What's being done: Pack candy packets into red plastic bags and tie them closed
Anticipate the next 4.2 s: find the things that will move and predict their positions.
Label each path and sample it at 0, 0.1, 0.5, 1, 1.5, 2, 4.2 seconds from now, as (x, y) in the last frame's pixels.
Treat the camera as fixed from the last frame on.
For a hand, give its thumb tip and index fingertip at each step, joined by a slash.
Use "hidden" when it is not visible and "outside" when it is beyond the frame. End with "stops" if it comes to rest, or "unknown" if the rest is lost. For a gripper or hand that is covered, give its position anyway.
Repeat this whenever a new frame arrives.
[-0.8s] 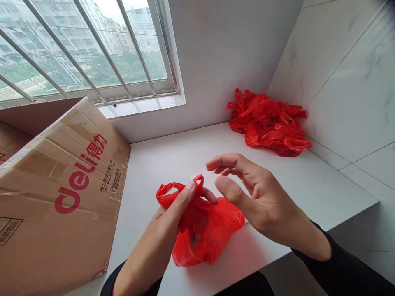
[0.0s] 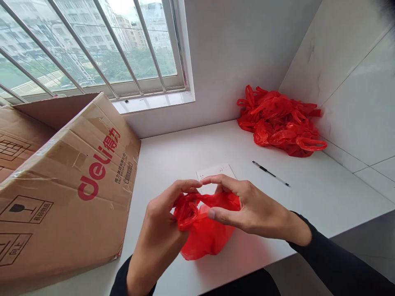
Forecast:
red plastic bag of candy: (206, 228) (208, 227) (216, 225) (213, 220) (212, 221) (200, 218) (212, 234)
left hand: (199, 207)/(204, 192) (194, 206)/(205, 194) (192, 215)/(198, 189) (180, 228)/(179, 202) (166, 228)/(180, 210) (212, 229)/(211, 203) (208, 243)/(205, 241)
right hand: (208, 213)/(199, 185) (209, 200)/(197, 187) (213, 191)/(215, 200) (235, 180)/(234, 187) (238, 177)/(233, 182) (212, 231)/(207, 202) unknown

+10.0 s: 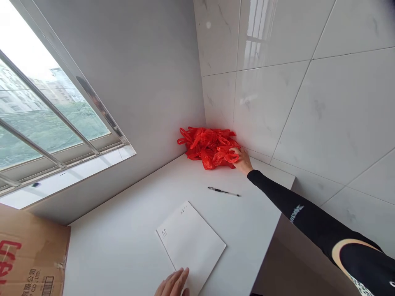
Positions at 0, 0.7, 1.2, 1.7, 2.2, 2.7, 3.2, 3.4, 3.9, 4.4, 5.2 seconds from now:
red plastic bag of candy: (231, 156) (185, 250) outside outside outside outside outside outside outside outside outside
right hand: (229, 152)/(231, 150) (186, 236)/(184, 233) (169, 294)/outside (170, 259)/(170, 263) (168, 281)/(167, 289) outside outside outside outside outside (189, 261)/(193, 267)

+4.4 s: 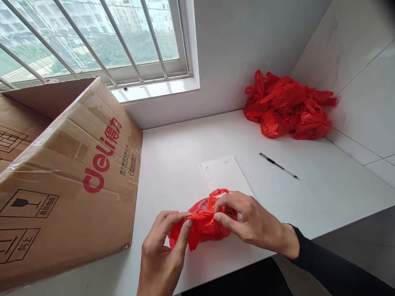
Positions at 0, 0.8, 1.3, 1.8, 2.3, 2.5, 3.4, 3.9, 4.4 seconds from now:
red plastic bag of candy: (202, 222) (193, 220) (190, 223) (191, 222) (192, 217) (194, 214) (197, 220) (203, 226) (207, 228)
left hand: (188, 222)/(187, 216) (159, 218)/(158, 214) (160, 221)/(163, 214) (165, 226)/(144, 212) (201, 225)/(199, 230) (199, 228)/(198, 234) (200, 233)/(201, 220) (196, 236)/(199, 225) (206, 240)/(208, 243)
right hand: (218, 216)/(221, 217) (238, 191)/(238, 198) (222, 217)/(214, 215) (217, 215)/(210, 219) (215, 216)/(218, 224) (214, 211)/(216, 214) (218, 233)/(225, 245) (224, 220)/(229, 230) (230, 223)/(220, 222)

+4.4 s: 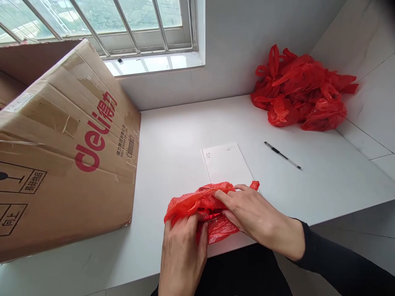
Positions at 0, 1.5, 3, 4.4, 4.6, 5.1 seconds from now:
red plastic bag of candy: (205, 212) (203, 212) (208, 207) (211, 208) stops
left hand: (204, 222)/(206, 226) (200, 219)/(202, 214) (193, 217)/(210, 198) (205, 227)/(225, 210) (207, 225)/(223, 210) (205, 222)/(220, 203)
right hand: (229, 208)/(219, 206) (229, 206)/(224, 212) (230, 204)/(226, 209) (237, 204)/(228, 204) (235, 204)/(228, 202) (236, 203)/(234, 206)

